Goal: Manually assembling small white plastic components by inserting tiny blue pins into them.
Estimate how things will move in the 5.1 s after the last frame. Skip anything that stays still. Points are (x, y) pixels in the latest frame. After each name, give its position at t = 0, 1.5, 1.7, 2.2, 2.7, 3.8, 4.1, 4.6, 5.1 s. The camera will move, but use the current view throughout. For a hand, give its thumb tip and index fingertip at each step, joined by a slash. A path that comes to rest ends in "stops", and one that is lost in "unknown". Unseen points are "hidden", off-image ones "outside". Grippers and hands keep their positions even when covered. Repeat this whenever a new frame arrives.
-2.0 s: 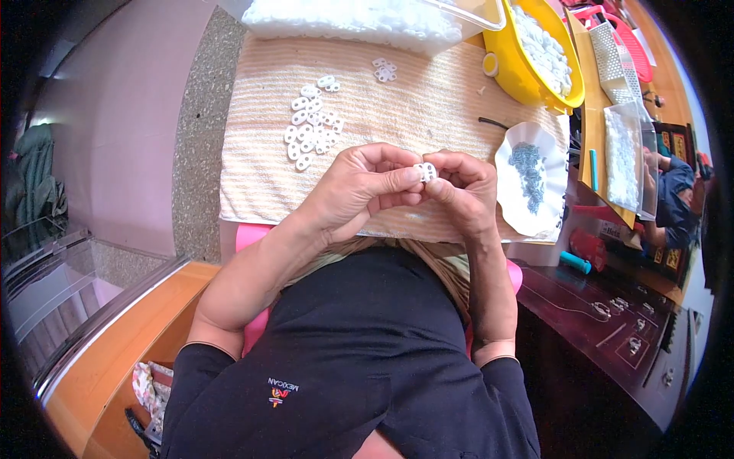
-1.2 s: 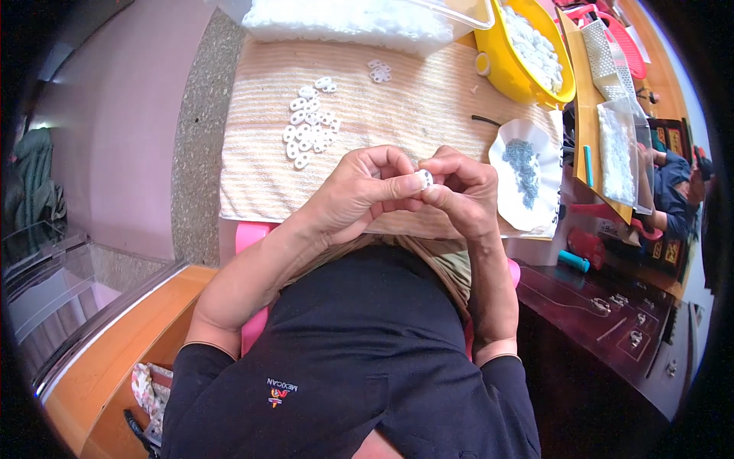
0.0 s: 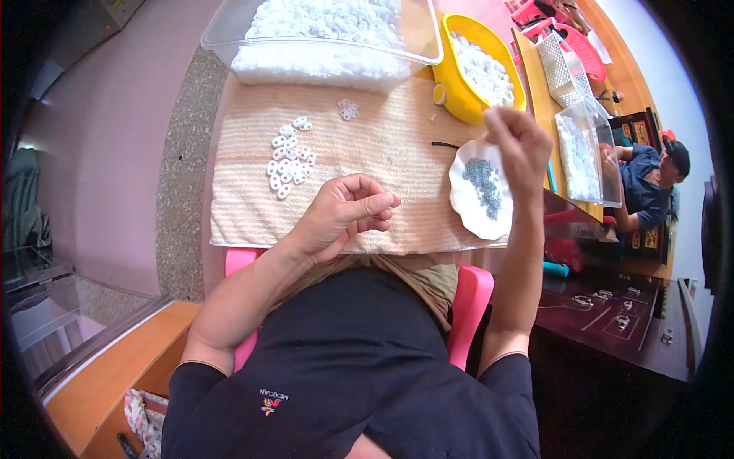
small white plastic insert: hidden (318, 165) (368, 153) (399, 204) (393, 201) (374, 181) (378, 182) stops
left hand: (383, 197)/(384, 198) (409, 267)/(410, 260) (400, 222)/(395, 222) (390, 198)/(391, 200) (385, 198)/(384, 195) (372, 184)/(373, 177) stops
right hand: (488, 117)/(489, 112) (332, 166)/(333, 160) (368, 159)/(370, 155) (397, 207)/(399, 195) (394, 209)/(396, 194) (400, 168)/(397, 160) (397, 176)/(393, 172) (390, 183)/(386, 177) (392, 186)/(385, 180)

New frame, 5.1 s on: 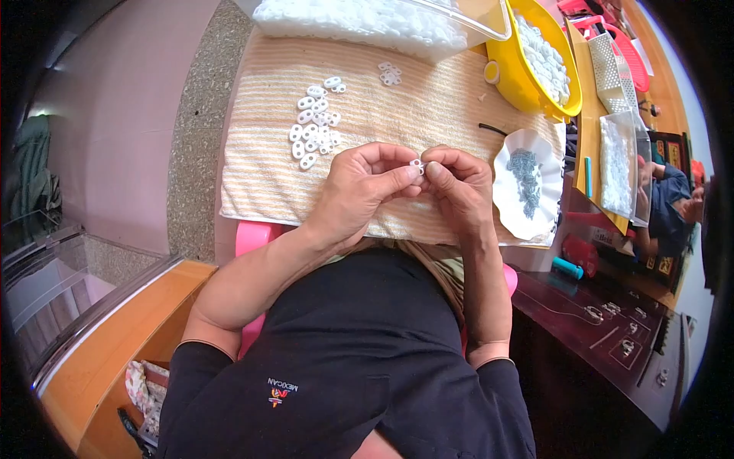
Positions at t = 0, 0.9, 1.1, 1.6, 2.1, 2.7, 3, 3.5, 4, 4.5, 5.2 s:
white oval two-hole plastic shell: (331, 81) (331, 81) (331, 81) (331, 81) (331, 81) (331, 81) (331, 81) (331, 81) (331, 81) (334, 84) (429, 120)
right hand: (432, 168)/(425, 160) (431, 171)/(425, 164) (429, 171)/(424, 166) (431, 169)/(422, 164) (434, 168)/(425, 168) (432, 173)/(425, 172) (437, 168)/(427, 166) (467, 138)/(450, 146) (364, 93)/(365, 84) (350, 91)/(349, 80) (437, 131)/(436, 117)

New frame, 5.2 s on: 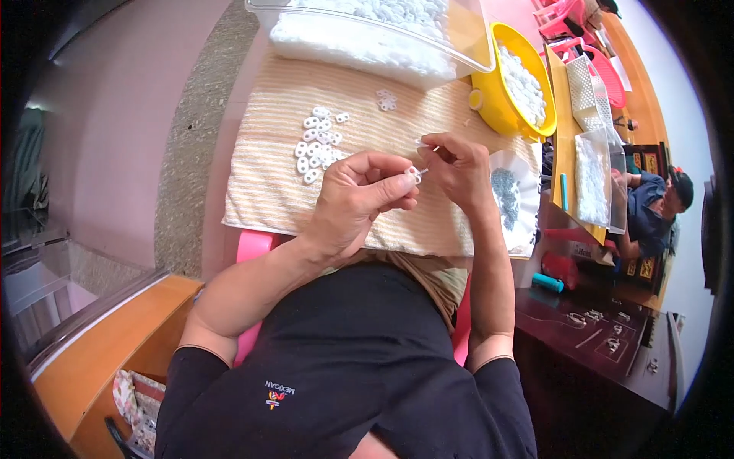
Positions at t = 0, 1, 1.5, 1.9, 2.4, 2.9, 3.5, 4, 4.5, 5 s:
white oval two-hole plastic shell: (421, 142) (429, 160) (429, 166) (433, 170) (425, 178) (426, 173) (420, 178) (420, 179) (419, 180) (415, 183)
right hand: (426, 153)/(427, 140) (434, 168)/(434, 156) (435, 174)/(433, 161) (433, 182)/(433, 166) (423, 190)/(419, 169) (426, 185)/(419, 169) (421, 188)/(413, 167) (421, 188)/(412, 171) (422, 189)/(412, 171) (417, 194)/(409, 174)

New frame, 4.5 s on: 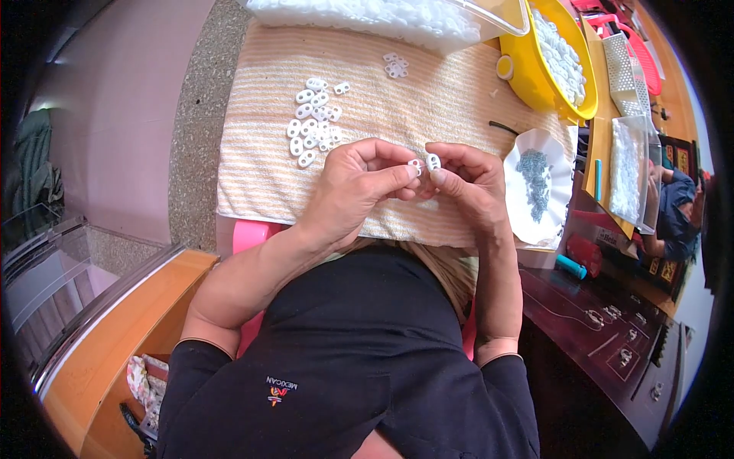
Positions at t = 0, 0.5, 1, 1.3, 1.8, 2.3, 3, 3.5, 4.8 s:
small white plastic insert: (415, 168) (417, 170) (418, 170) (422, 172) (428, 178) (430, 191) hidden hidden hidden
white oval two-hole plastic shell: (434, 163) (429, 166) (427, 169) (431, 171) (437, 176) (437, 191) (447, 197) hidden hidden
left hand: (413, 169)/(414, 160) (414, 170)/(416, 163) (415, 171)/(417, 164) (418, 173)/(420, 165) (424, 178)/(421, 178) (426, 193)/(420, 193) (429, 193)/(426, 194) (425, 183)/(423, 186) (450, 219)/(438, 217)
right hand: (437, 172)/(427, 150) (431, 178)/(423, 153) (429, 181)/(421, 156) (432, 183)/(424, 156) (439, 192)/(430, 161) (433, 211)/(429, 176) (438, 210)/(439, 199) (576, 61)/(582, 55) (362, 92)/(362, 88)

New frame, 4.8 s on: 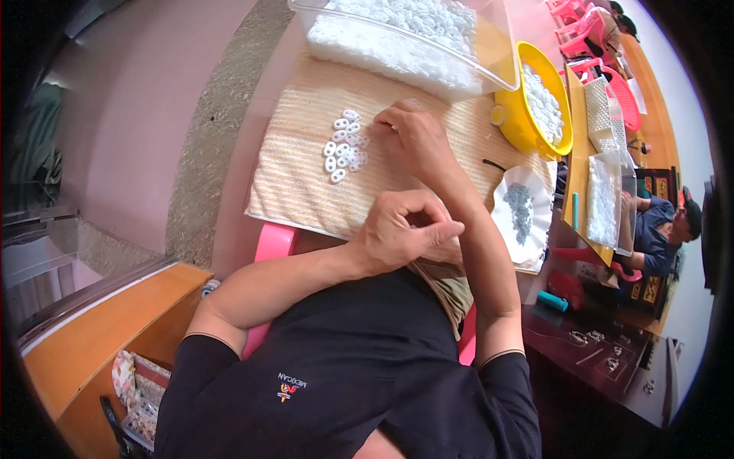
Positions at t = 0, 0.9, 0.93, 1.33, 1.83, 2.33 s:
small white plastic insert: (373, 125) (435, 182) (434, 180) (428, 179) stops
left hand: (456, 228)/(446, 227) (430, 184)/(431, 182) (429, 182)/(429, 181) (423, 175)/(421, 175) stops
right hand: (385, 127)/(384, 124) (444, 171)/(439, 176) (441, 164)/(439, 169) (431, 121)/(426, 112) (423, 121)/(421, 115) (423, 127)/(424, 120)

